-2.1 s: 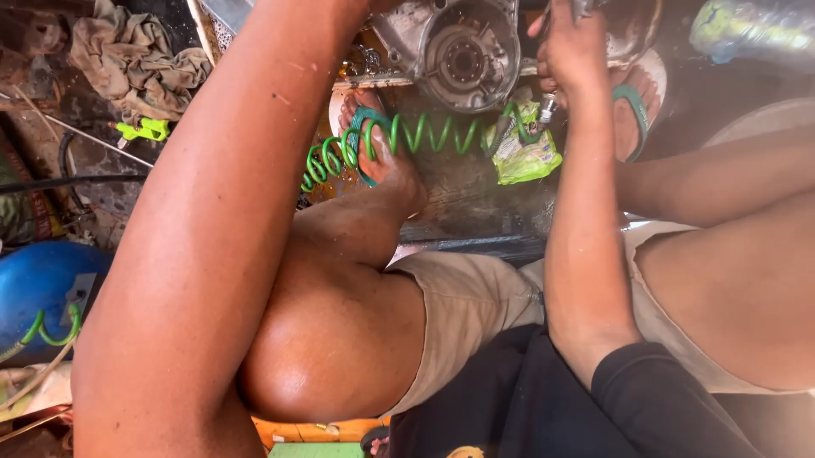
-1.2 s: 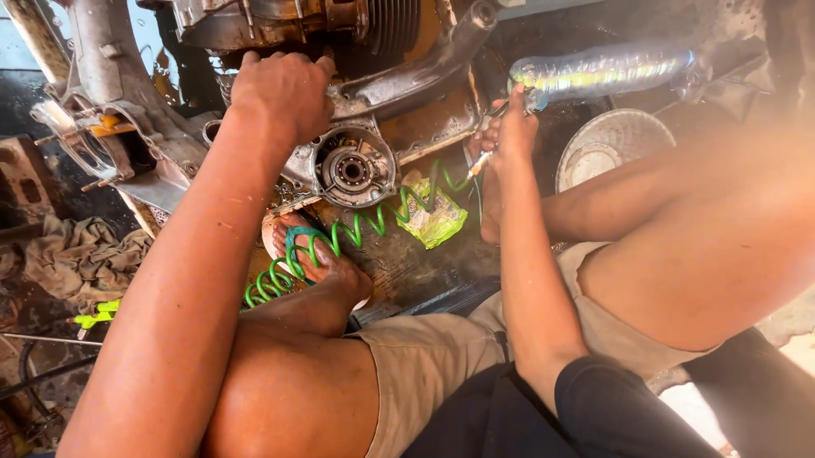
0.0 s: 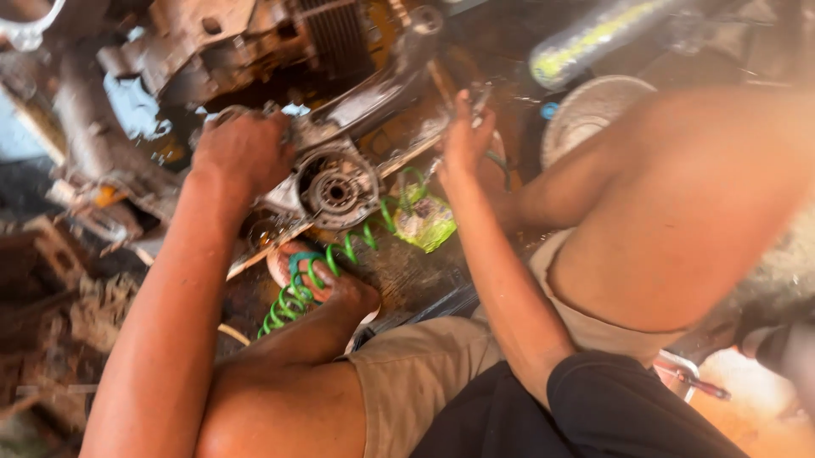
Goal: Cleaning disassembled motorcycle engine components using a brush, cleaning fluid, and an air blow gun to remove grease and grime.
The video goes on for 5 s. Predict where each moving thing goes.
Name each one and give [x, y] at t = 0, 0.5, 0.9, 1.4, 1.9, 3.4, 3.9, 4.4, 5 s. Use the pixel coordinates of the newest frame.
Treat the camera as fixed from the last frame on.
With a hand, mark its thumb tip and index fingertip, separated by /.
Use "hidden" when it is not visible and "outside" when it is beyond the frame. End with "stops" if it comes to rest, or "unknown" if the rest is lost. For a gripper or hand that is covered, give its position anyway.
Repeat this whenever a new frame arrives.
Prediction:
metal air blow gun with green coiled hose: [471, 112] [392, 128] [314, 118] [138, 219] [226, 301] [222, 114] [231, 108] [228, 110] [239, 108]
left hand: [291, 147]/[280, 130] [362, 168]/[349, 140] [359, 152]/[345, 138] [179, 228]/[197, 183] [220, 286]/[221, 269] [238, 132]/[201, 96] [246, 130]/[208, 95] [244, 132]/[208, 98] [251, 131]/[217, 96]
right hand: [464, 92]/[470, 108] [372, 103]/[394, 101] [317, 143]/[326, 110] [468, 103]/[527, 112] [487, 73]/[496, 58] [396, 126]/[359, 115] [358, 118]/[372, 113] [390, 124]/[361, 115] [374, 115]/[356, 109]

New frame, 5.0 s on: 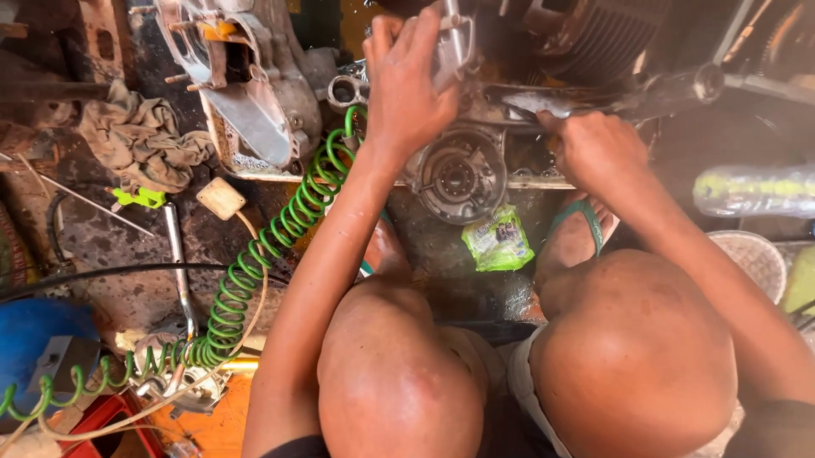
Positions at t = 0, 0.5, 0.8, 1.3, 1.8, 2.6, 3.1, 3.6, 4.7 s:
metal air blow gun with green coiled hose: [453, 45] [455, 40] [455, 41] [457, 43] [460, 46] [460, 53] [461, 60] [462, 57] [457, 50]
thin dark scraping tool: [525, 111] [523, 110] [526, 110] [527, 107] [523, 114] [528, 90] [527, 99] [526, 106] [525, 89]
left hand: [444, 77]/[443, 16] [457, 70]/[440, 16] [456, 67]/[441, 6] [450, 71]/[445, 2] [458, 76]/outside [456, 74]/[445, 24] [454, 79]/[442, 51] [458, 65]/[439, 43] [455, 78]/[439, 17]
right hand: [564, 138]/[542, 112] [566, 156]/[537, 117] [571, 147]/[545, 116] [569, 127]/[556, 116] [560, 152]/[534, 121] [569, 125]/[552, 126] [526, 72]/[527, 92] [567, 129]/[540, 109] [553, 125]/[537, 97]

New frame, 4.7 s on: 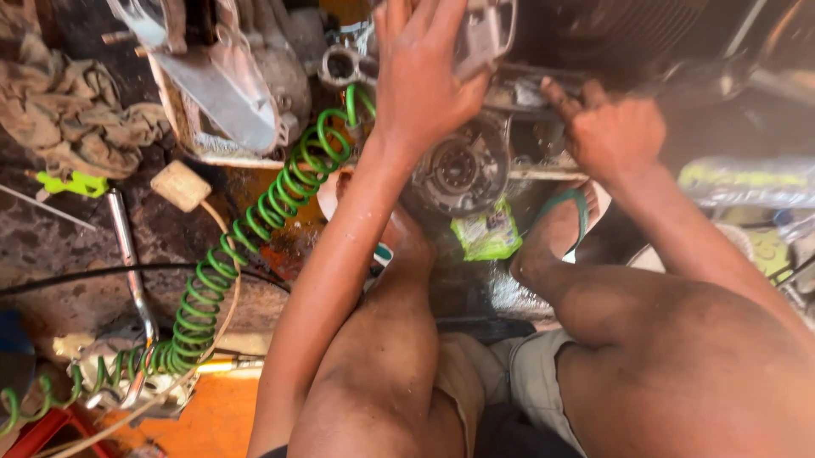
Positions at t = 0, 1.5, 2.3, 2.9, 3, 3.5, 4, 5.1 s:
metal air blow gun with green coiled hose: [485, 32] [474, 47] [480, 44] [477, 40] [478, 43] [477, 45] [469, 41] [459, 92]
thin dark scraping tool: [532, 76] [549, 104] [529, 84] [525, 98] [542, 92] [526, 95] [545, 82] [534, 94]
left hand: [478, 63]/outside [472, 62]/[462, 21] [475, 65]/outside [477, 62]/outside [475, 60]/[458, 9] [477, 65]/[460, 2] [473, 53]/[460, 2] [470, 97]/[468, 41]
right hand: [561, 116]/[544, 85] [567, 121]/[583, 123] [557, 125]/[535, 85] [563, 139]/[541, 96] [574, 130]/[555, 94] [564, 122]/[536, 96] [579, 120]/[554, 89] [565, 129]/[546, 90]

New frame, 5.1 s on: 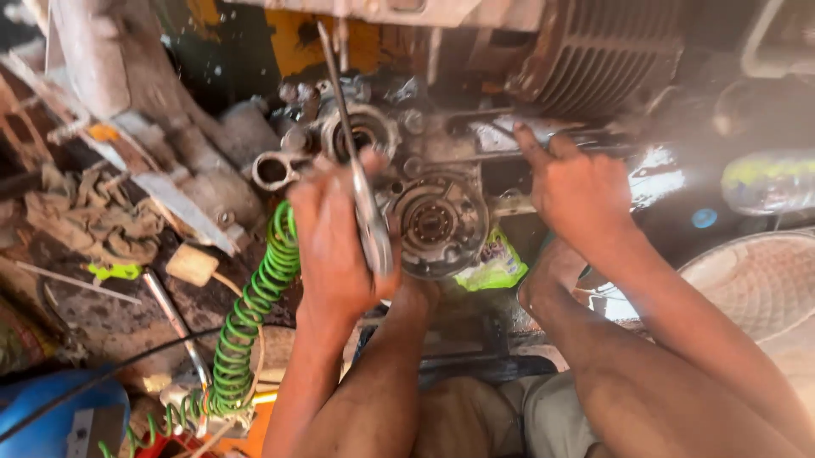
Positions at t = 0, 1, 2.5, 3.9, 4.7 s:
metal air blow gun with green coiled hose: [368, 216] [451, 233] [443, 251] [613, 170] [575, 181]
left hand: [383, 216]/[368, 161] [449, 266]/[442, 204] [475, 267]/[444, 229] [636, 188]/[635, 180] [606, 197]/[597, 187]
right hand: [548, 167]/[520, 126] [531, 164]/[522, 125] [562, 231]/[554, 198] outside outside

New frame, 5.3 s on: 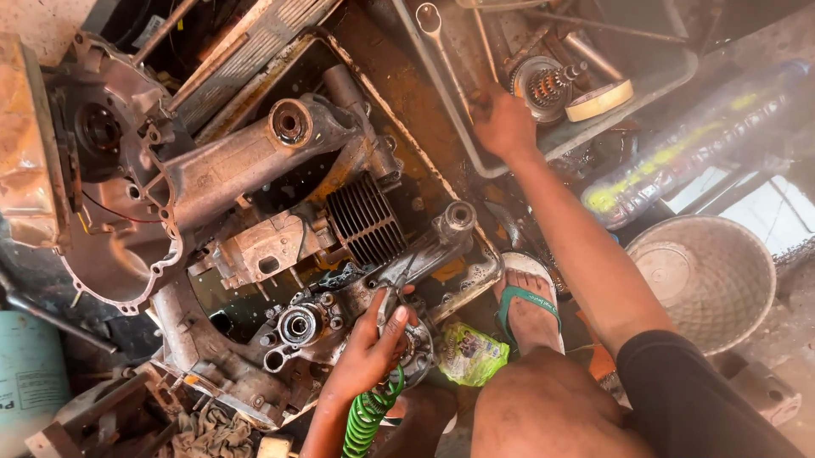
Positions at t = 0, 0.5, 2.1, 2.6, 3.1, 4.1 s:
metal air blow gun with green coiled hose: [388, 305] [397, 319] [387, 321] [387, 325] [373, 374] [255, 366]
left hand: [404, 311]/[415, 291] [408, 323]/[393, 296] [399, 311]/[386, 303] [399, 314]/[386, 310] [387, 382]/[392, 367] [256, 366]/[247, 331]
right hand: [479, 107]/[482, 102] [555, 22]/[576, 23] unknown

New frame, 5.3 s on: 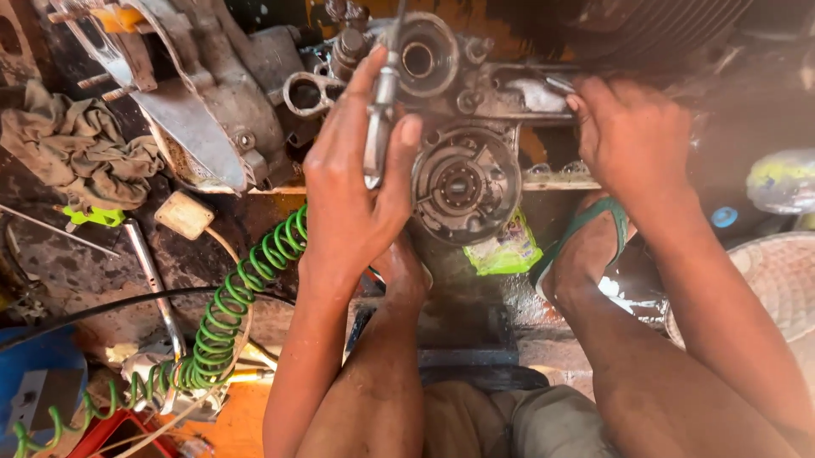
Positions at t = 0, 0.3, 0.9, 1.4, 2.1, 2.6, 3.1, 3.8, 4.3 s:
metal air blow gun with green coiled hose: [379, 121] [380, 124] [406, 96] [397, 93] [390, 92] [392, 93] [392, 88] stops
small metal pick tool: [560, 85] [562, 90] [561, 88] [549, 89] [556, 86] [559, 87] [545, 84] [539, 78] [537, 80]
left hand: [412, 131]/[385, 65] [406, 121]/[385, 59] [432, 96]/[415, 104] [421, 94]/[441, 73] [407, 93]/[441, 80] [410, 93]/[444, 70] [411, 87]/[443, 73] [406, 86]/[438, 70] [408, 89]/[433, 76]
right hand: [576, 98]/[579, 92] [572, 99]/[581, 98] [592, 106]/[590, 96] [563, 91]/[572, 90] [594, 127]/[570, 78] [586, 109]/[571, 79] [554, 87]/[553, 76] [553, 85]/[552, 71] [556, 79]/[551, 71]

